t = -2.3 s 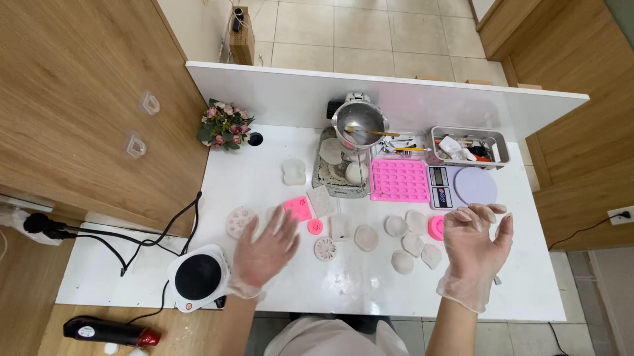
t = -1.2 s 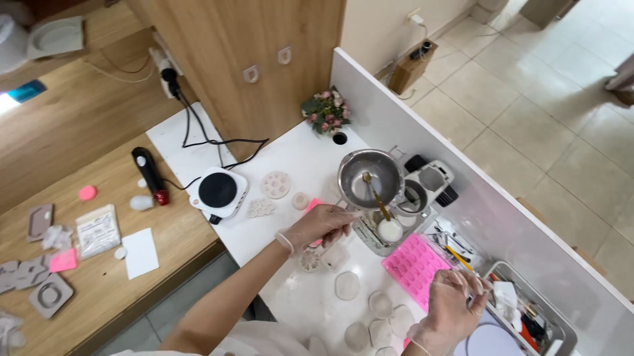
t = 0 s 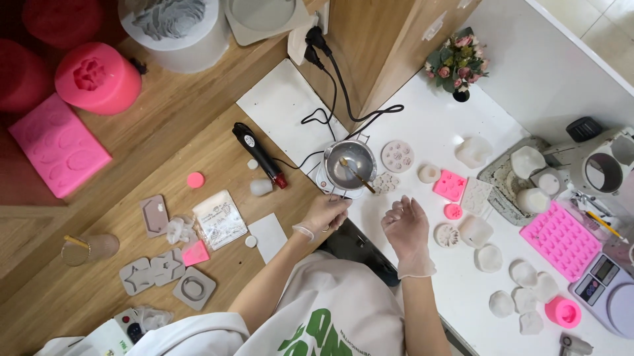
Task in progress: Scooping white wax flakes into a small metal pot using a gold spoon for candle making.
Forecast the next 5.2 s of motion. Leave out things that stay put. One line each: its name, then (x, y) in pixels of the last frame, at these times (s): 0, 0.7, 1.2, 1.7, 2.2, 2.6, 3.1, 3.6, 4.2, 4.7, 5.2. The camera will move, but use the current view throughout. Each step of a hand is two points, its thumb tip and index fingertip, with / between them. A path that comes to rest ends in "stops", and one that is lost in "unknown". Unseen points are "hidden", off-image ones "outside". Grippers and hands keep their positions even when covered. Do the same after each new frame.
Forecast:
left hand: (349, 203)/(343, 213) (313, 197)/(320, 216) (308, 204)/(319, 225) (309, 205)/(321, 225) (308, 206)/(322, 228) (311, 208)/(324, 228) (310, 207)/(322, 225) (309, 188)/(314, 197) (303, 228)/(297, 217) (210, 316)/(207, 301) outside
right hand: (412, 200)/(407, 198) (332, 216)/(348, 212) (340, 206)/(346, 207) (341, 202)/(337, 202) (350, 202)/(338, 201) (352, 203)/(338, 200) (358, 205)/(345, 209) (399, 224)/(391, 223) (414, 233)/(401, 235) (332, 230)/(317, 246) (190, 300)/(174, 300)

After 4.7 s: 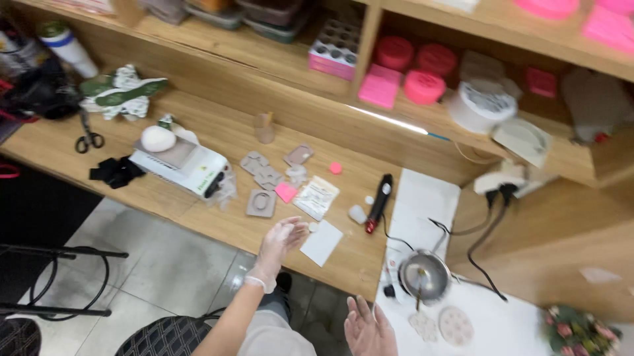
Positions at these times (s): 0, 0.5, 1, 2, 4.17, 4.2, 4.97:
zip bag of white wax flakes: hidden hidden (121, 14) (121, 14) (121, 14) (121, 14) (104, 0)
white wax-filled silicone mold: (157, 138) (157, 138) (157, 138) (97, 78) (164, 137) stops
left hand: (290, 226)/(297, 219) (217, 184)/(227, 175) (211, 186)/(218, 181) (131, 95)/(75, 65) (111, 79)/(93, 63) (98, 67)/(87, 48) outside/(98, 6)
right hand: (377, 308)/(359, 298) (298, 207)/(289, 195) (294, 195)/(285, 186) (200, 142)/(193, 140) (188, 142)/(187, 140) (188, 142)/(187, 140) outside

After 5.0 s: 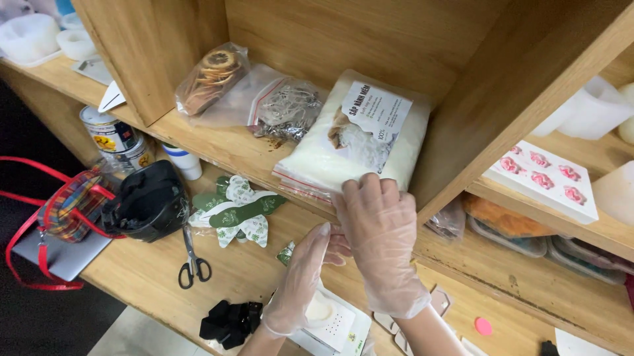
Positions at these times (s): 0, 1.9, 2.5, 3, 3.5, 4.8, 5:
zip bag of white wax flakes: (312, 193) hidden outside outside outside outside outside

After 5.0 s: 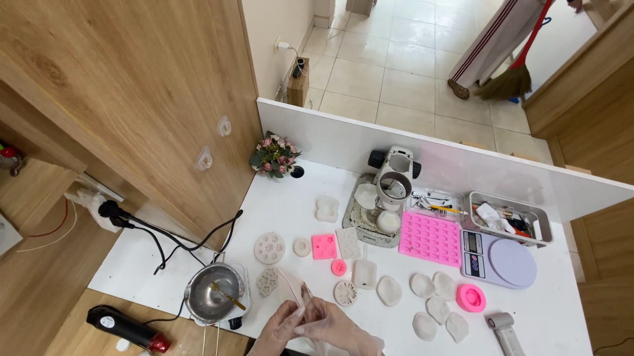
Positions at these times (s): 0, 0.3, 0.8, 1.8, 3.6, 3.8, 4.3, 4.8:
zip bag of white wax flakes: (299, 307) (302, 305) (304, 307) (304, 305) (296, 295) stops
left hand: (299, 314)/(305, 314) (298, 312)/(306, 310) (301, 308)/(310, 312) (298, 309)/(306, 306) (299, 304)/(308, 292) (308, 305)/(313, 298) (308, 315)/(310, 314) (301, 312)/(300, 305)
right hand: (300, 332)/(308, 323) (309, 325)/(312, 321) (313, 321)/(313, 324) (304, 305)/(310, 315) (314, 308)/(308, 306) (317, 309)/(311, 310) (312, 310)/(308, 306) (306, 308)/(305, 306)

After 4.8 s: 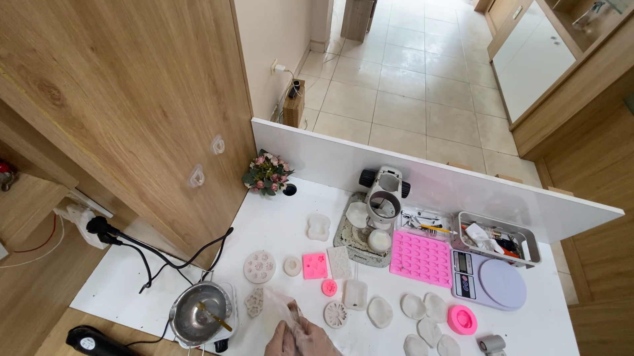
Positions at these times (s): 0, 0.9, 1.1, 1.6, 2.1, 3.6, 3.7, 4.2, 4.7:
gold spoon: (215, 316) (215, 316) (215, 316) (215, 316) (215, 316) (215, 316) (215, 316) (225, 302) (262, 287)
zip bag of white wax flakes: (282, 312) (293, 312) (293, 315) (298, 310) (299, 309) (275, 350) (275, 351) (285, 345) (273, 326)
left hand: (291, 329)/(290, 322) (293, 327)/(290, 337) (294, 332)/(290, 341) (268, 331)/(263, 344) (272, 316)/(268, 335) outside outside outside/(262, 336) (253, 345)/(244, 316)
right hand: (296, 325)/(295, 323) (298, 321)/(295, 322) (304, 323)/(306, 333) (329, 301)/(335, 307) (318, 294)/(325, 285) (247, 318)/(251, 310) (238, 298)/(253, 295) (243, 307)/(249, 308) (308, 286)/(302, 276)

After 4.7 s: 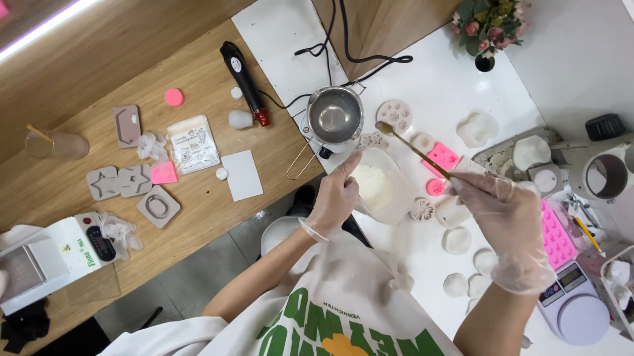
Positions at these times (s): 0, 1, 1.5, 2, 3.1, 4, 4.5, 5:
gold spoon: (416, 151) (377, 175) (374, 171) (380, 174) (352, 119) (365, 172) (383, 176) (400, 144)
zip bag of white wax flakes: (378, 186) (366, 179) (366, 179) (370, 174) (363, 175) (363, 178) (367, 174) (364, 171)
left hand: (352, 185)/(359, 157) (350, 196)/(351, 157) (341, 202)/(364, 167) (340, 193)/(355, 153) (339, 192)/(356, 157) (346, 197)/(357, 155) (339, 192)/(350, 147) (336, 190)/(348, 147)
right hand: (455, 188)/(457, 174) (379, 181)/(382, 180) (387, 170)/(380, 170) (412, 167)/(400, 171) (372, 114)/(371, 123) (382, 172)/(377, 172) (419, 171)/(405, 175) (450, 140)/(433, 146)

